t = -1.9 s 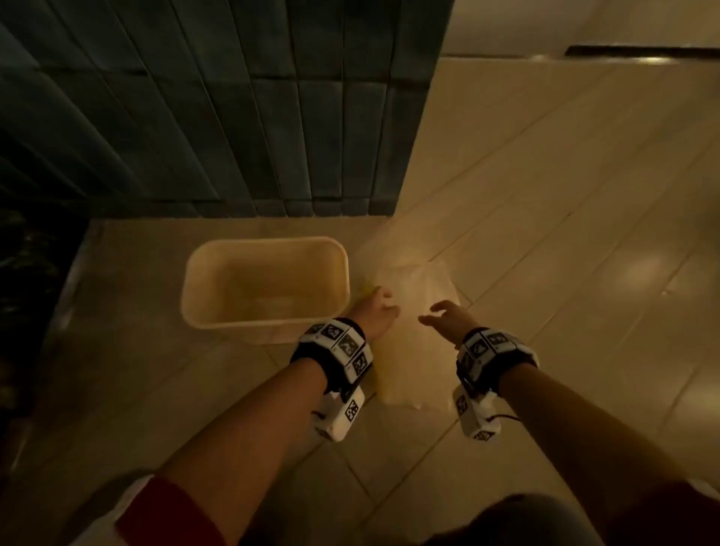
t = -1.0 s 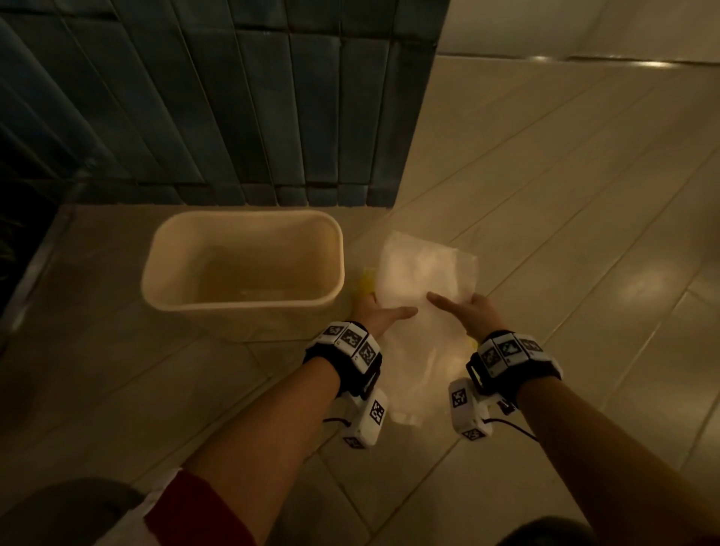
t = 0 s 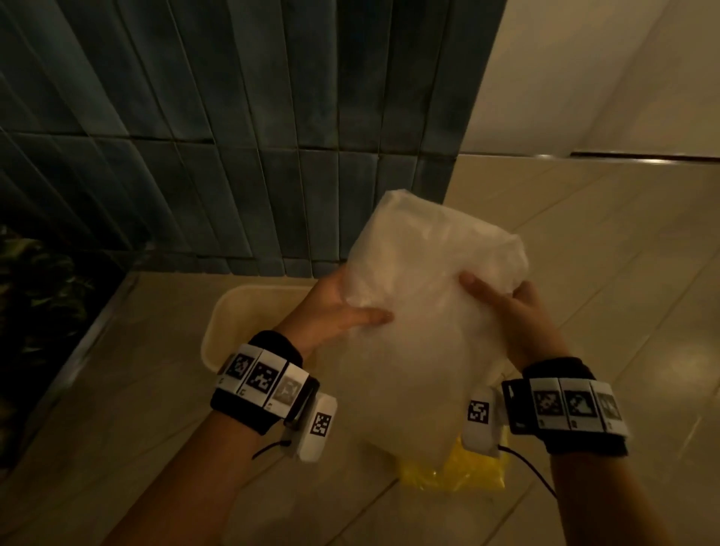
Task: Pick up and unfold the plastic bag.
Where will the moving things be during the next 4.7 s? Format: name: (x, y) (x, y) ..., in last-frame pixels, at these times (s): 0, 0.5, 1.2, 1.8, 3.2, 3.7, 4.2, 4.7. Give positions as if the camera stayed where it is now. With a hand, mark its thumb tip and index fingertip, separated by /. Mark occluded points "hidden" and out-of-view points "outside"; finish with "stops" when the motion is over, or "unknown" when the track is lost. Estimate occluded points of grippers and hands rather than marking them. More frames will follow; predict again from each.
translucent white plastic bag: (422, 326) (408, 304) (425, 314) (401, 291) (381, 223) (401, 171) (365, 180) (379, 217)
left hand: (395, 314)/(383, 268) (382, 307)/(383, 282) (307, 247)/(311, 238) (350, 251)/(353, 237) (340, 215)/(319, 168) (279, 87)/(264, 32) (251, 105)/(236, 81) (399, 141)/outside
right hand: (467, 276)/(466, 269) (438, 255)/(466, 188) (446, 254)/(445, 273) (463, 245)/(447, 277) (396, 276)/(462, 179) (566, 146)/(587, 113) (474, 203)/(518, 141) (449, 80)/(439, 103)

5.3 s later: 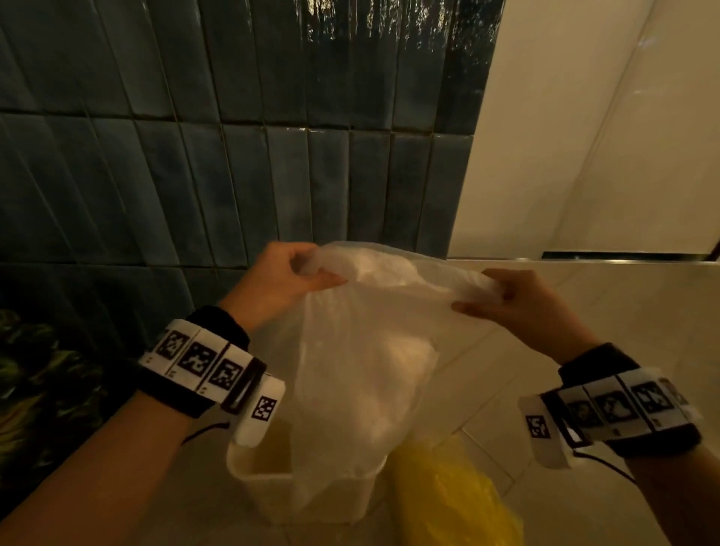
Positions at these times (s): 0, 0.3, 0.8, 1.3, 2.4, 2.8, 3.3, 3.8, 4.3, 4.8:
translucent white plastic bag: (366, 355) (405, 382) (409, 371) (400, 366) (384, 374) (353, 317) (370, 302) (394, 314) (398, 309) (399, 325)
left hand: (347, 278)/(342, 263) (353, 288)/(350, 270) (321, 235)/(344, 258) (286, 248)/(292, 254) (325, 267)/(305, 278) (290, 239)/(280, 251) (363, 209)/(372, 226) (428, 333)/(388, 224) (398, 325)/(398, 240) (271, 238)/(281, 237)
right hand: (452, 305)/(459, 300) (491, 245)/(484, 252) (499, 238)/(488, 243) (470, 288)/(461, 291) (474, 319)/(498, 344) (509, 289)/(507, 289) (350, 334)/(373, 276) (448, 256)/(417, 248) (432, 285)/(422, 251) (505, 255)/(507, 241)

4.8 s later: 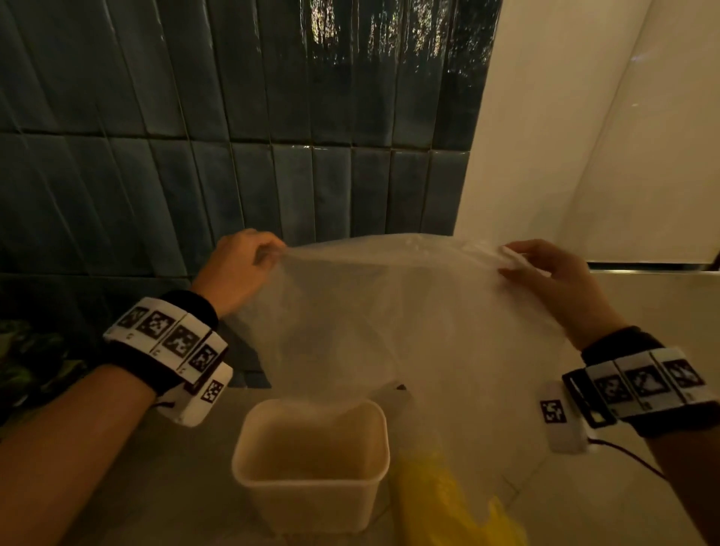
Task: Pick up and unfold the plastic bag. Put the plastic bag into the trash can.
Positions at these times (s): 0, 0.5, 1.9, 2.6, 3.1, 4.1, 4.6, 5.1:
translucent white plastic bag: (399, 332) (385, 349) (393, 329) (382, 321) (372, 305) (374, 309) (382, 308) (385, 305)
left hand: (278, 250)/(287, 248) (258, 244)/(248, 252) (193, 206)/(207, 210) (402, 270)/(385, 219) (337, 225)/(318, 210) (324, 162)/(320, 173) (394, 207)/(359, 138) (402, 244)/(401, 218)
right hand: (499, 265)/(501, 251) (507, 266)/(510, 274) (590, 231)/(572, 248) (507, 201)/(498, 221) (453, 287)/(455, 292) (462, 272)/(453, 281) (460, 233)/(442, 266) (439, 237)/(427, 247)

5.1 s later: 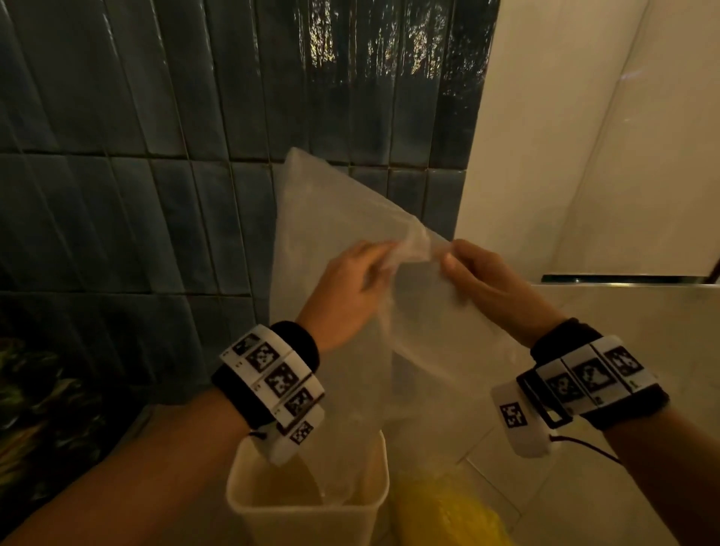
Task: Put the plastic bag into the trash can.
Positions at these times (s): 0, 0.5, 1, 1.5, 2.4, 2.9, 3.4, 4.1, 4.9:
translucent white plastic bag: (382, 326) (384, 315) (358, 316) (364, 299) (351, 283) (360, 328) (339, 325) (343, 345) (352, 356)
left hand: (399, 265)/(399, 239) (214, 208)/(211, 210) (152, 190)/(156, 188) (128, 180)/(136, 187) (423, 326)/(400, 258) (300, 238)/(313, 223) (240, 229)/(228, 226) (303, 255)/(325, 255) (215, 285)/(218, 289)
right hand: (437, 259)/(425, 268) (526, 268)/(525, 277) (520, 286)/(539, 284) (562, 276)/(561, 284) (493, 188)/(454, 192) (449, 283)/(435, 249) (406, 336)/(398, 328) (388, 314)/(384, 300) (494, 287)/(482, 283)

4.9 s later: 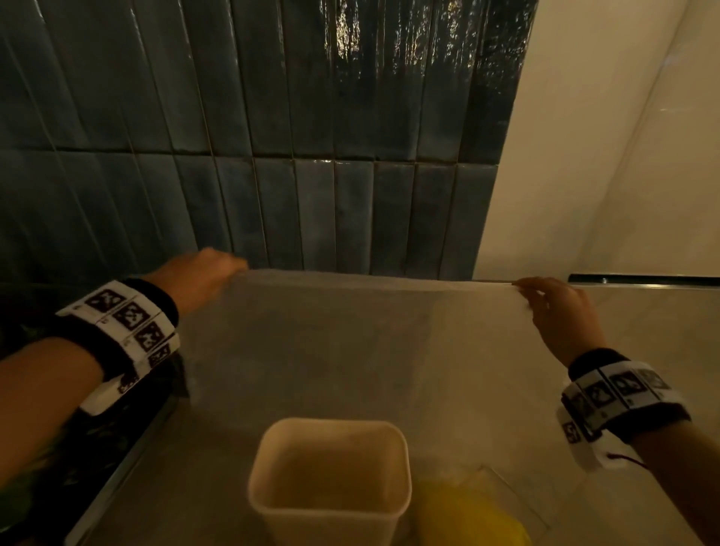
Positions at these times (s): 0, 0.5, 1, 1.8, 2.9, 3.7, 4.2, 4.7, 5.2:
translucent white plastic bag: (377, 360) (359, 346) (369, 353) (360, 371) (356, 337) (362, 324) (359, 306) (314, 333) (282, 345)
left hand: (239, 284)/(242, 287) (166, 238)/(169, 243) (172, 257)/(136, 280) (149, 313)/(135, 314) (361, 302)/(357, 257) (361, 289)/(345, 218) (278, 224)/(296, 198) (364, 217)/(369, 142) (267, 233)/(271, 237)
right hand: (530, 290)/(515, 286) (546, 270)/(541, 271) (567, 256)/(578, 286) (582, 291)/(580, 288) (384, 253)/(377, 253) (383, 226)/(371, 212) (428, 303)/(464, 251) (395, 275)/(392, 279) (453, 317)/(447, 312)

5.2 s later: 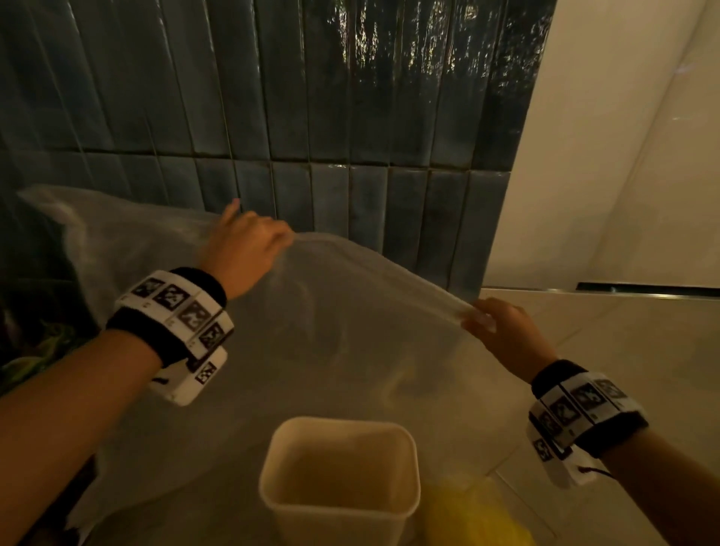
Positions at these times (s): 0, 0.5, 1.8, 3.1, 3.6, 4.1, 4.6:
translucent white plastic bag: (298, 343) (341, 383) (361, 356) (372, 342) (369, 365) (355, 365) (352, 376)
left hand: (286, 235)/(289, 239) (372, 318)/(370, 256) (408, 293)/(393, 267) (240, 247)/(241, 243) (224, 292)/(228, 296) (207, 282)/(207, 259) (204, 286)/(207, 291)
right hand: (465, 320)/(459, 315) (433, 290)/(423, 293) (395, 271)/(395, 270) (442, 286)/(459, 251) (467, 291)/(470, 293) (499, 315)/(495, 309) (517, 322)/(507, 320)

